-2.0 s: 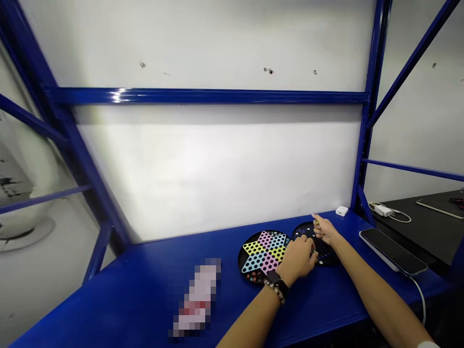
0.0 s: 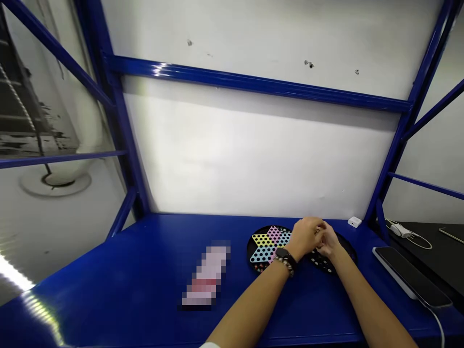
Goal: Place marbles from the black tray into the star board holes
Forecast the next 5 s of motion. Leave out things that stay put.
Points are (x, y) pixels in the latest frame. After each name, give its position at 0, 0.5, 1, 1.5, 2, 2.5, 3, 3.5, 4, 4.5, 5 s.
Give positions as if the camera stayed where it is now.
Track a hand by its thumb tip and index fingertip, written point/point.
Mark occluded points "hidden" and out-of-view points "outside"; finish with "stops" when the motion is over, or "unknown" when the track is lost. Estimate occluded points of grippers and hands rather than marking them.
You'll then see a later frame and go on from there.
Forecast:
handful of yellow-green marbles: hidden hidden hidden hidden hidden hidden hidden hidden hidden (331, 230) (322, 224)
left hand: (322, 231)/(324, 230) (265, 217)/(269, 217) (254, 216)/(259, 218) (253, 217)/(259, 220) (260, 228)/(266, 226) (264, 241)/(267, 232) (266, 241)/(268, 233) (266, 241)/(267, 235) (265, 241)/(267, 236) (307, 238)/(308, 235) (322, 233)/(325, 236)
right hand: (316, 222)/(317, 227) (290, 210)/(295, 222) (251, 213)/(251, 225) (251, 236)/(253, 232) (257, 244)/(257, 231) (327, 232)/(326, 230) (325, 234)/(329, 245) (327, 243)/(333, 253) (330, 229)/(342, 243) (335, 214)/(338, 226) (327, 210)/(326, 225)

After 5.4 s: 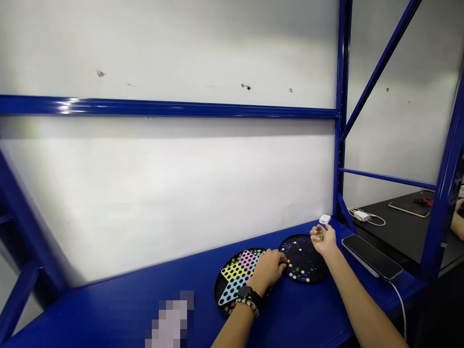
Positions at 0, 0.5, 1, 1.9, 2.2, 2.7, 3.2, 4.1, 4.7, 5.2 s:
handful of yellow-green marbles: (320, 234) (313, 237) (309, 238) hidden hidden hidden hidden hidden hidden hidden
left hand: (282, 264)/(287, 265) (298, 267)/(299, 265) (305, 241)/(306, 237) (290, 248)/(293, 245) (289, 262)/(290, 263) (206, 258)/(203, 264) (198, 263)/(196, 268) (216, 279)/(216, 283) (210, 286)/(218, 285) (210, 283)/(216, 282)
right hand: (324, 225)/(321, 227) (318, 225)/(313, 227) (308, 226)/(308, 231) (302, 229)/(306, 236) (306, 228)/(309, 235) (235, 259)/(241, 271) (211, 287)/(212, 283) (218, 317)/(230, 276) (215, 324)/(221, 289) (223, 292)/(222, 283)

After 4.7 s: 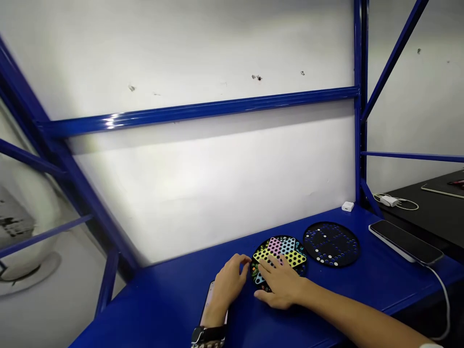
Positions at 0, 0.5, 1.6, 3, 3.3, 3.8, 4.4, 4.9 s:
round black tray with a printed game-board back: (331, 245) (331, 245) (291, 253) (290, 262) (291, 262) (291, 261) (290, 263) (291, 258)
left hand: (246, 264)/(251, 263) (245, 262)/(250, 261) (250, 250)/(260, 259) (268, 250)/(268, 244) (275, 255)/(269, 244) (273, 255)/(267, 245) (268, 253)/(266, 243) (267, 241)/(265, 235)
right hand: (255, 293)/(255, 266) (257, 269)/(255, 262) (306, 212)/(311, 223) (293, 239)/(294, 234) (291, 247)/(289, 234) (291, 245)/(290, 235) (293, 231)/(294, 228) (293, 232)/(295, 226)

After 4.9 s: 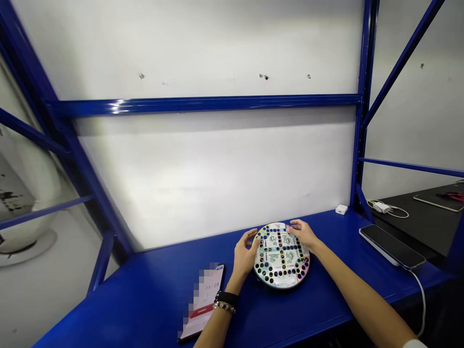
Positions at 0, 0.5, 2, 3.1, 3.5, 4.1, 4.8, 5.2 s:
round black tray with a printed game-board back: (281, 255) (315, 207) (318, 227) stops
left hand: (260, 237)/(259, 231) (265, 251)/(268, 243) stops
right hand: (286, 230)/(288, 225) (333, 198)/(335, 201) (296, 241)/(297, 245) (301, 233)/(305, 247) (314, 226)/(317, 231) (305, 228)/(309, 237) (304, 226)/(312, 239) (311, 222)/(314, 234)

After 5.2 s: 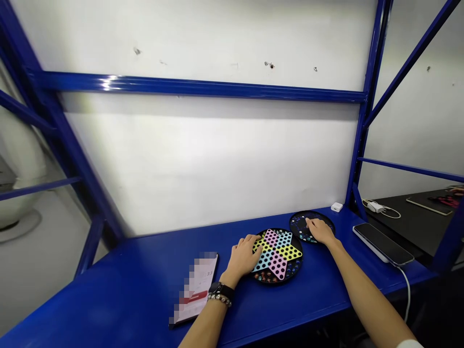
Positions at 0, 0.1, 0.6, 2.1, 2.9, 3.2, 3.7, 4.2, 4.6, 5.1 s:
round black tray with a printed game-board back: (312, 226) (312, 227) (321, 236) stops
right hand: (306, 218)/(308, 230) (306, 219)/(307, 233) (302, 226)/(310, 240) (270, 231)/(271, 233) (275, 227)/(280, 238) (289, 216)/(292, 227) (282, 222)/(284, 227) (276, 231)/(282, 239) (279, 228)/(284, 239) (293, 215)/(296, 226)

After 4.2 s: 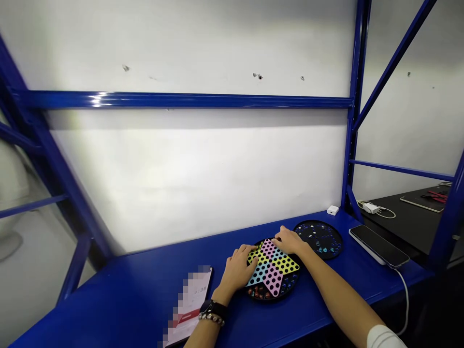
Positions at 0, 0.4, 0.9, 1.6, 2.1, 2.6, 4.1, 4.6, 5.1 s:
left hand: (255, 257)/(258, 250) (255, 257)/(258, 250) (255, 257)/(258, 250) (264, 247)/(264, 245) (264, 246)/(262, 245) (261, 246)/(261, 246) (261, 240)/(252, 251) (285, 227)/(283, 227) (251, 239)/(254, 242)
right hand: (273, 239)/(279, 247) (276, 236)/(281, 247) (290, 221)/(293, 232) (298, 222)/(300, 228) (297, 224)/(299, 230) (295, 227)/(297, 231) (290, 223)/(293, 228) (279, 220)/(279, 229) (306, 222)/(305, 224)

